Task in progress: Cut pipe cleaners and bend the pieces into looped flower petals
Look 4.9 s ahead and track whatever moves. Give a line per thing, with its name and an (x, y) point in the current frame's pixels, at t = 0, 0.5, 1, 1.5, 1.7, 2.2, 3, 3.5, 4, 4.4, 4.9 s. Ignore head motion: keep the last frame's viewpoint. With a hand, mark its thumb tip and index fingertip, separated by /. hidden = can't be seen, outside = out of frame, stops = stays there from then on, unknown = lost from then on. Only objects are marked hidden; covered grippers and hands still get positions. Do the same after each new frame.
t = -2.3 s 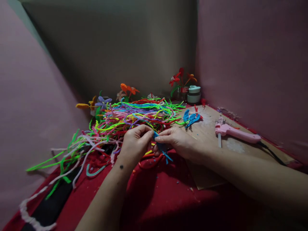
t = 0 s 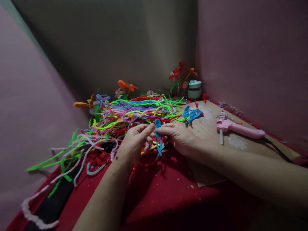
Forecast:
blue pipe cleaner petal: (158, 133) (159, 133) (158, 132) (162, 129) (163, 128) (162, 130) (163, 132) (162, 131) (162, 131) (160, 132) (160, 130)
left hand: (156, 126)/(155, 134) (163, 135)/(160, 144) (162, 133)/(159, 139) (158, 134)/(159, 129) (158, 134)/(162, 131) (157, 131)/(157, 131) (159, 138)/(161, 140) (161, 132)/(154, 126) (165, 133)/(159, 129) (162, 140)/(159, 126) (161, 134)/(157, 135)
right hand: (155, 132)/(157, 134) (158, 123)/(162, 128) (158, 124)/(160, 129) (160, 122)/(165, 125) (161, 123)/(165, 124) (159, 129)/(162, 129) (159, 134)/(165, 136) (159, 129)/(161, 130) stops

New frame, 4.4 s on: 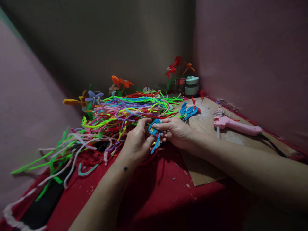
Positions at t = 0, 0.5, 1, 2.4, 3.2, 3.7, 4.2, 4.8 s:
left hand: (157, 138)/(155, 123) (156, 132)/(152, 133) (159, 132)/(154, 123) (156, 132)/(155, 133) (152, 130)/(155, 124) (156, 129)/(154, 131) (153, 133)/(154, 133) (156, 140)/(155, 141)
right hand: (152, 127)/(156, 127) (154, 127)/(155, 126) (156, 128)/(157, 124) (157, 134)/(158, 130) (151, 128)/(157, 125) (155, 126)/(157, 126) (155, 126)/(158, 125) (155, 122)/(157, 125)

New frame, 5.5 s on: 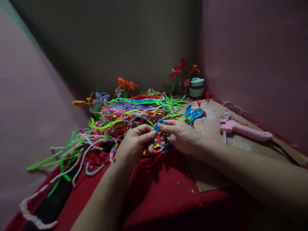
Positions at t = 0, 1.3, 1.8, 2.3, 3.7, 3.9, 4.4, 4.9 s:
blue pipe cleaner petal: (160, 128) (152, 122) (152, 123) (153, 123) (155, 124) stops
left hand: (157, 132)/(154, 135) (158, 132)/(155, 129) (158, 132)/(155, 130) (159, 132)/(155, 130) (157, 133)/(159, 126) (157, 131)/(159, 125) (157, 130)/(158, 128) (159, 130)/(157, 133)

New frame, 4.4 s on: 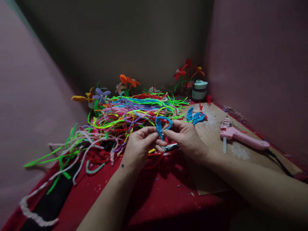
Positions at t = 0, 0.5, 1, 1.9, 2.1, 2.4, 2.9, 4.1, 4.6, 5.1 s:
blue pipe cleaner petal: (161, 127) (161, 127) (164, 132) (164, 134) (163, 134) (158, 134) (160, 136) (158, 141) (159, 139) (160, 132)
left hand: (161, 134)/(162, 132) (163, 134)/(161, 136) (161, 141)/(157, 144) (159, 150)/(162, 155) (156, 149)/(157, 154) (161, 135)/(160, 134) (162, 133)/(161, 140) (157, 136)/(156, 140) (161, 135)/(158, 140) (163, 142)/(158, 146)
right hand: (163, 131)/(163, 133) (161, 135)/(160, 134) (162, 139)/(165, 135) (161, 136)/(164, 134) (160, 137)/(163, 136) (158, 139)/(160, 139) (161, 140)/(163, 142) (158, 146)/(163, 153) (159, 146)/(162, 151) (159, 138)/(163, 140)

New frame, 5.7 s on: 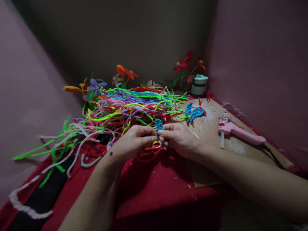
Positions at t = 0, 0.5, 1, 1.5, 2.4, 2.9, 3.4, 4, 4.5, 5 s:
blue pipe cleaner petal: (159, 126) (160, 127) (158, 128) (158, 133) (157, 128) (158, 127) (156, 125) (157, 124) (160, 124) (158, 132)
left hand: (162, 139)/(159, 144) (160, 131)/(156, 137) (161, 137)/(161, 137) (156, 144)/(161, 146) (158, 132)/(159, 129) (159, 129)/(157, 130) (158, 127)/(157, 127) (159, 128)/(157, 128) (159, 130)/(161, 126) (157, 138)/(160, 134)
right hand: (156, 132)/(161, 137) (158, 134)/(159, 133) (159, 139)/(159, 135) (160, 145)/(161, 140) (157, 138)/(160, 135) (158, 135)/(161, 133) (160, 132)/(161, 129) (160, 132)/(159, 130) (160, 132)/(161, 131) (161, 143)/(159, 142)

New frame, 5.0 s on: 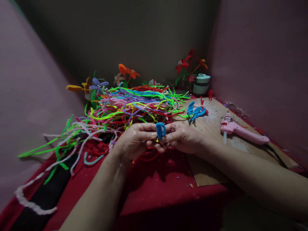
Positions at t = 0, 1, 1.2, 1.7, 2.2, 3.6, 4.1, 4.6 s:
blue pipe cleaner petal: (161, 131) (159, 125) (159, 123) (160, 125) (160, 128) (159, 135) (158, 134) (159, 138)
left hand: (160, 137)/(163, 133) (157, 132)/(160, 127) (158, 126)/(160, 125) (161, 127)/(162, 128) (161, 129)/(160, 134) (158, 129)/(157, 134) (160, 125)/(155, 131) (160, 127)/(157, 133)
right hand: (163, 142)/(161, 140) (162, 134)/(163, 131) (161, 132)/(163, 130) (163, 130)/(163, 134) (165, 133)/(166, 138) (159, 139)/(163, 145) (156, 139)/(160, 144) (156, 140)/(164, 146)

